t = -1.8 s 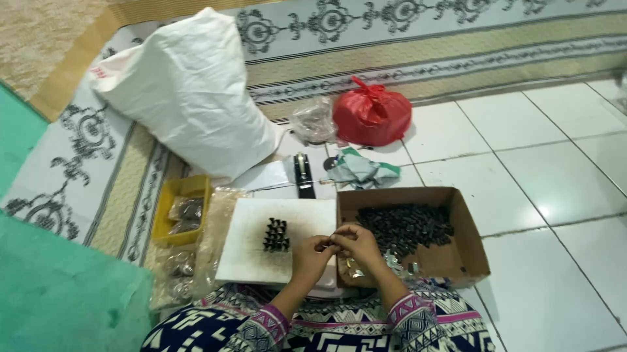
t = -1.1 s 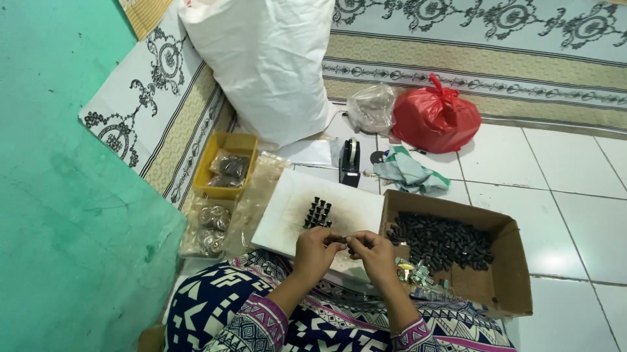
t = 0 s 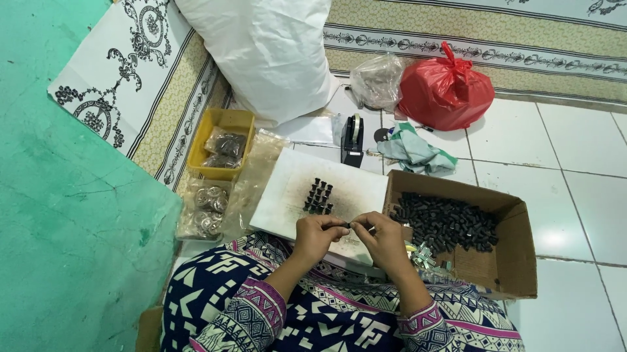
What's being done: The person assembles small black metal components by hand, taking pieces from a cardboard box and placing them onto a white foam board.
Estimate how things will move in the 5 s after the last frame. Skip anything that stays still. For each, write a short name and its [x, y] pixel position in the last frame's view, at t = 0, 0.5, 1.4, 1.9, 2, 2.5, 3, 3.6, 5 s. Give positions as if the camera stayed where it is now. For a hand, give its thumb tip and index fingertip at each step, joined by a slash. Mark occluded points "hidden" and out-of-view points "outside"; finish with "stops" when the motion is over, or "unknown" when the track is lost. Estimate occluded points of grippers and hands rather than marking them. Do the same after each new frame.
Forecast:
small black metal component: [347, 225] [352, 230] [349, 220] [346, 209] [344, 207] [335, 210] [335, 208] hidden [321, 210]
left hand: [343, 232]/[343, 223] [347, 235]/[346, 226] [347, 227]/[345, 217] [341, 216]/[341, 206] [341, 214]/[341, 204] [326, 203]/[340, 185] [328, 210]/[340, 192] [368, 222]/[376, 211] [414, 242]/[414, 236]
right hand: [357, 225]/[354, 225] [357, 231]/[355, 231] [356, 220]/[355, 218] [348, 216]/[350, 209] [347, 213]/[349, 206] [345, 205]/[346, 199] [342, 208]/[341, 200] [403, 217]/[401, 206] [425, 242]/[421, 235]

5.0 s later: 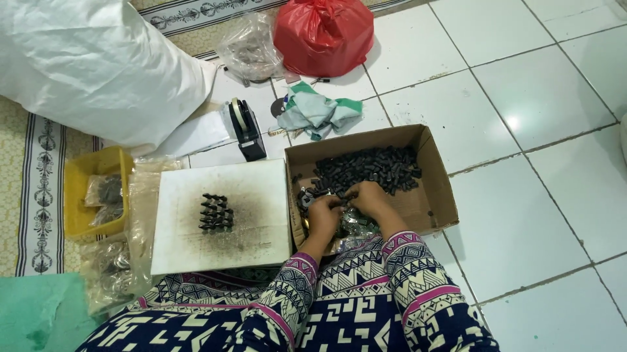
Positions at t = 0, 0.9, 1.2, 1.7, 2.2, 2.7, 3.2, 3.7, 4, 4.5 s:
left hand: [342, 210]/[341, 203] [336, 216]/[326, 201] [334, 225]/[329, 220] [335, 226]/[330, 223] [332, 209]/[333, 209] [332, 210]/[327, 212] [331, 209]/[327, 210] [328, 212]/[325, 208] [329, 214]/[328, 207] [341, 215]/[338, 206]
right hand: [353, 204]/[348, 198] [353, 211]/[351, 203] [355, 214]/[349, 205] [352, 204]/[350, 200] [338, 218]/[340, 215] [350, 214]/[354, 214] [344, 219]/[348, 217] [344, 220]/[348, 217] [347, 212]/[351, 213] [343, 209]/[343, 208]

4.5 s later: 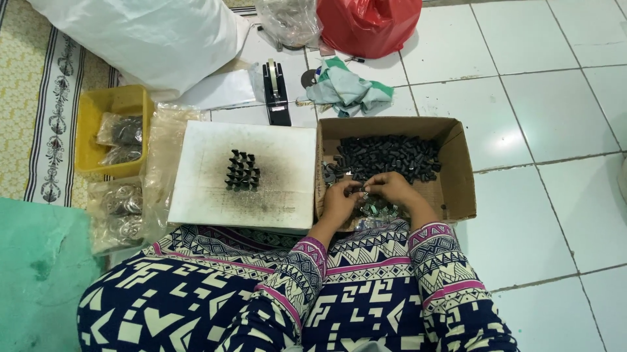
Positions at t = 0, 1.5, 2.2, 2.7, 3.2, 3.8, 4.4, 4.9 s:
small black metal component: hidden hidden hidden [366, 182] [294, 195] [284, 202] [293, 210] [297, 207]
left hand: [362, 196]/[360, 187] [356, 209]/[359, 207] [353, 208]/[351, 209] [362, 195]/[362, 186] [298, 204]/[291, 192] [280, 212]/[275, 201] [291, 217]/[287, 211] [295, 216]/[292, 206]
right hand: [366, 191]/[365, 190] [371, 191]/[375, 186] [364, 197]/[366, 193] [373, 181]/[375, 177] [324, 196]/[320, 192] [287, 205]/[287, 202] [296, 211]/[297, 207] [304, 211]/[302, 203]

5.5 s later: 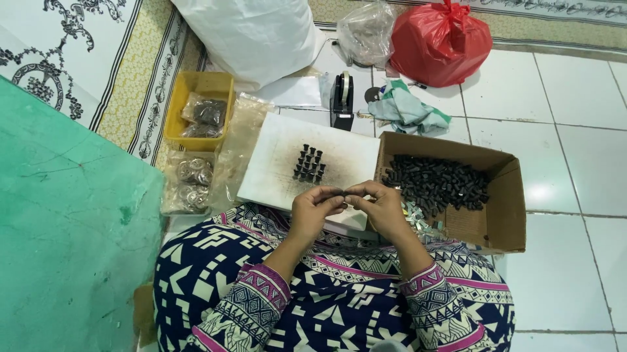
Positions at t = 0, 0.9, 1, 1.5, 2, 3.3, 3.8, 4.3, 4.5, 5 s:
small black metal component: [343, 193] [324, 166] [324, 165] hidden hidden [318, 175] stops
small black metal component: hidden hidden hidden hidden hidden hidden hidden [444, 193] [422, 189] [390, 195]
left hand: [342, 200]/[340, 190] [315, 162]/[329, 152] [314, 162]/[328, 152] [328, 160]/[339, 152] [369, 189]/[376, 184] [442, 195]/[440, 185] [426, 212]/[426, 204] [420, 204]/[422, 197] [426, 201]/[420, 190] [384, 203]/[386, 197]
right hand: [349, 199]/[347, 190] [331, 166]/[332, 160] [332, 166]/[332, 160] [341, 169]/[341, 161] [464, 181]/[468, 175] [456, 201]/[457, 197] [450, 195]/[453, 201] [444, 196]/[448, 196] [425, 190]/[427, 188] [394, 200]/[396, 194]

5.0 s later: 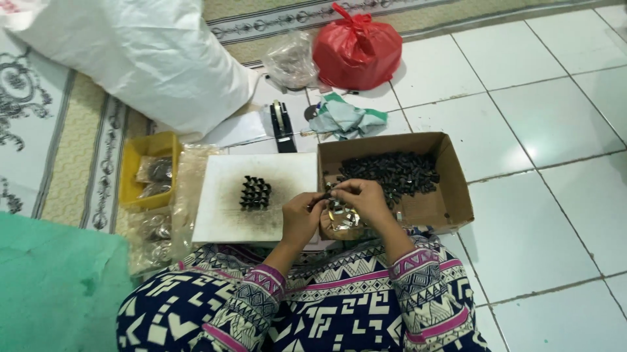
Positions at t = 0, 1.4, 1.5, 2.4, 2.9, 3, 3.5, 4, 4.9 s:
small black metal component: [329, 193] [295, 222] [296, 223] [289, 211] [286, 181] [281, 177] [278, 178] [274, 179] [266, 183]
left hand: [324, 201]/[324, 195] [286, 232]/[285, 223] [285, 233]/[285, 224] [278, 221]/[280, 213] [252, 173]/[255, 172] [258, 169]/[263, 169] [261, 164]/[267, 162] [274, 165]/[275, 157] [400, 195]/[401, 188]
right hand: [334, 196]/[336, 189] [290, 225]/[291, 223] [291, 227]/[292, 224] [286, 223]/[289, 212] [284, 184]/[284, 178] [281, 180]/[281, 174] [276, 177]/[275, 171] [296, 174]/[293, 167] [411, 178]/[414, 180]

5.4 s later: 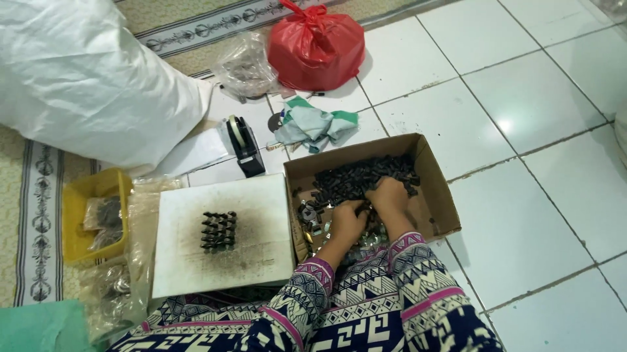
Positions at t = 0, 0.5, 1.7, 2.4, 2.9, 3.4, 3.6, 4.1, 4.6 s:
small black metal component: [368, 198] [310, 209] [244, 276] [249, 267] [239, 260] [238, 249] stops
left hand: [364, 212]/[363, 203] [307, 224]/[305, 217] [234, 292]/[233, 280] [240, 284]/[241, 271] [231, 279]/[230, 267] [246, 274]/[236, 257] [247, 275]/[237, 256] [256, 274]/[252, 263] [318, 250]/[319, 236]
right hand: [375, 193]/[381, 191] [313, 215]/[315, 207] [242, 281]/[243, 277] [248, 280]/[252, 267] [239, 270]/[240, 261] [237, 256]/[236, 249] [237, 255]/[235, 248] [252, 253]/[248, 243] [327, 230]/[323, 220]

